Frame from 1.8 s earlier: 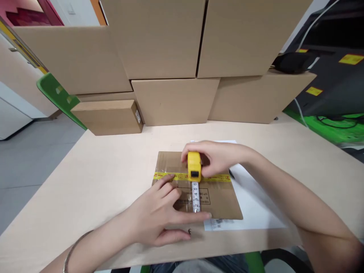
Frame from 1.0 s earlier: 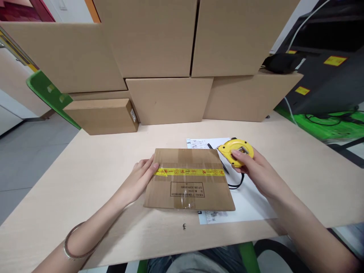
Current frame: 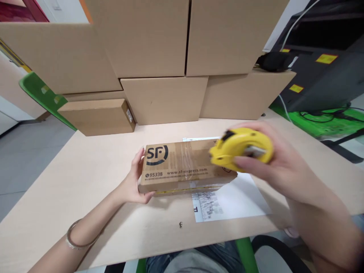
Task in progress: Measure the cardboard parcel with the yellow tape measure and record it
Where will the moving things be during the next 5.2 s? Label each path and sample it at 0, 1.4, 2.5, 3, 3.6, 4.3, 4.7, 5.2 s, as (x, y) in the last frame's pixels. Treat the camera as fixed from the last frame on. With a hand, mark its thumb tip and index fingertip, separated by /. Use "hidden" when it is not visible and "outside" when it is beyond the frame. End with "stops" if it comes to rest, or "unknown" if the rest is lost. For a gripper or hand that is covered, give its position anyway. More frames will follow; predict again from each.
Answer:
small cardboard parcel with yellow tape: (188, 168) (188, 169) (184, 176) (186, 176) stops
yellow tape measure: (242, 149) (206, 144) (183, 177) stops
black pen: hidden hidden hidden (212, 151) (233, 146) (236, 149) (232, 145) (229, 144)
left hand: (157, 193)/(143, 149) (156, 193)/(146, 156) (151, 159)/(159, 157) unknown
right hand: (228, 158)/(228, 134) (207, 156)/(199, 143) (184, 168)/(182, 159) (214, 156)/(223, 164) (216, 155)/(224, 159) stops

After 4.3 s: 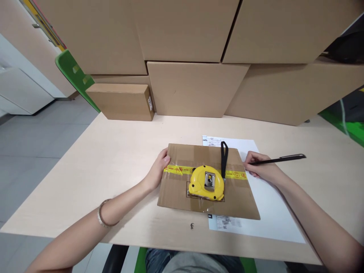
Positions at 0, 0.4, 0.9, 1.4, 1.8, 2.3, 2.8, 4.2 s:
yellow tape measure: (206, 184) (206, 184) (206, 184) (206, 184) (204, 182) (199, 161) (176, 166) (229, 165)
black pen: (277, 159) (271, 152) (267, 149) (252, 158) stops
left hand: (170, 154)/(177, 149) (169, 155)/(175, 150) (168, 156)/(175, 150) (167, 157)/(171, 144) (169, 157)/(178, 157) (149, 150)/(175, 156) unknown
right hand: (238, 163)/(251, 165) (238, 163)/(251, 164) (237, 162)/(249, 164) (241, 155)/(254, 165) (201, 180)/(194, 159) (191, 176)/(193, 151) (171, 174)/(161, 160) (223, 178)/(218, 164)

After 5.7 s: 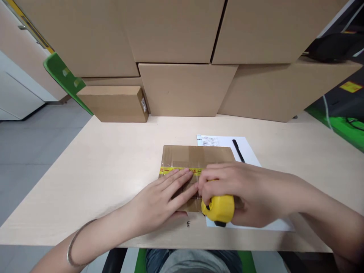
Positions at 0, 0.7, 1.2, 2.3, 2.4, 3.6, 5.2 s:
small cardboard parcel with yellow tape: (199, 176) (203, 180) (203, 180) (201, 176) (201, 176) (196, 175) (202, 168)
yellow tape measure: (218, 207) (198, 132) (206, 139) (266, 163) (269, 164) (150, 153) (276, 148)
left hand: (187, 214)/(199, 186) (181, 201)/(210, 211) (179, 198)/(211, 212) (157, 157)/(160, 135) (157, 157)/(160, 135) (163, 193)/(150, 145) (162, 191)/(161, 158)
right hand: (222, 210)/(209, 211) (204, 137)/(192, 132) (208, 147)/(197, 143) (261, 158)/(259, 164) (265, 159)/(261, 164) (146, 168)/(150, 157) (265, 161)/(263, 148)

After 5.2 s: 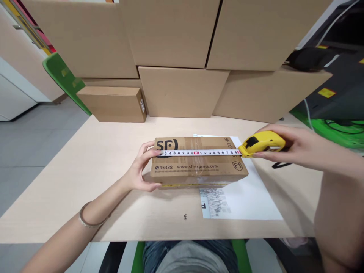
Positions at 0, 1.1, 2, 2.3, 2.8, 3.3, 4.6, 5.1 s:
small cardboard parcel with yellow tape: (198, 162) (194, 164) (192, 171) stops
yellow tape measure: (262, 143) (195, 129) (190, 166) stops
black pen: hidden (236, 154) (236, 154) (236, 154) (233, 150) (232, 150) (253, 152) (247, 154)
left hand: (161, 185)/(161, 153) (161, 180)/(154, 141) unknown
right hand: (253, 154)/(251, 143) (185, 139)/(189, 121) (180, 167)/(185, 158) (183, 160)/(190, 151) (224, 160)/(229, 168) (235, 151)/(246, 149) (220, 157)/(228, 157) (218, 166)/(229, 165)

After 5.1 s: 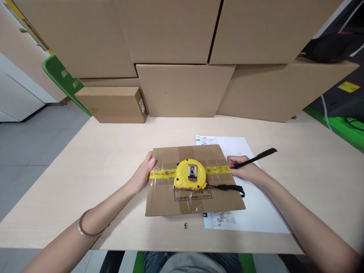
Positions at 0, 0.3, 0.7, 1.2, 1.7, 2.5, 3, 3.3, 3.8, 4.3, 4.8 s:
black pen: (255, 159) (255, 159) (256, 159) (254, 163) (252, 162) (252, 157) (253, 159) (253, 160) (224, 148) (213, 143) (213, 143)
right hand: (222, 170)/(234, 170) (223, 165)/(233, 167) (222, 164)/(234, 167) (222, 165)/(233, 168) (222, 165)/(233, 167) (221, 165)/(230, 168) (222, 165)/(229, 168) (222, 165)/(230, 168) (222, 160)/(234, 171) (222, 161)/(233, 173) (240, 140)/(232, 130)

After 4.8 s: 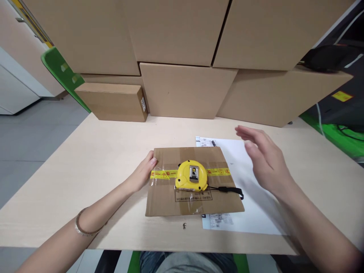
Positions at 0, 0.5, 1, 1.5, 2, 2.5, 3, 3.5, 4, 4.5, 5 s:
yellow tape measure: (192, 177) (190, 176) (192, 178) (166, 157) (174, 162) (166, 160) (166, 165) (225, 164) (249, 164) (208, 163) hidden
left hand: (154, 156)/(163, 156) (155, 157)/(164, 152) (155, 158)/(158, 143) (141, 153)/(165, 153) (157, 165)/(167, 157) (143, 154)/(165, 154) (153, 162)/(165, 156) (156, 164)/(168, 157) (156, 163)/(167, 157) (154, 162)/(168, 155) (142, 167)/(165, 154)
right hand: (241, 143)/(233, 132) (175, 172)/(177, 153) (180, 194)/(184, 164) (152, 173)/(158, 148) (168, 171)/(163, 154) (156, 173)/(158, 153) (160, 176)/(154, 158) (216, 175)/(210, 159) (239, 172)/(236, 160) (200, 176)/(192, 160) unknown

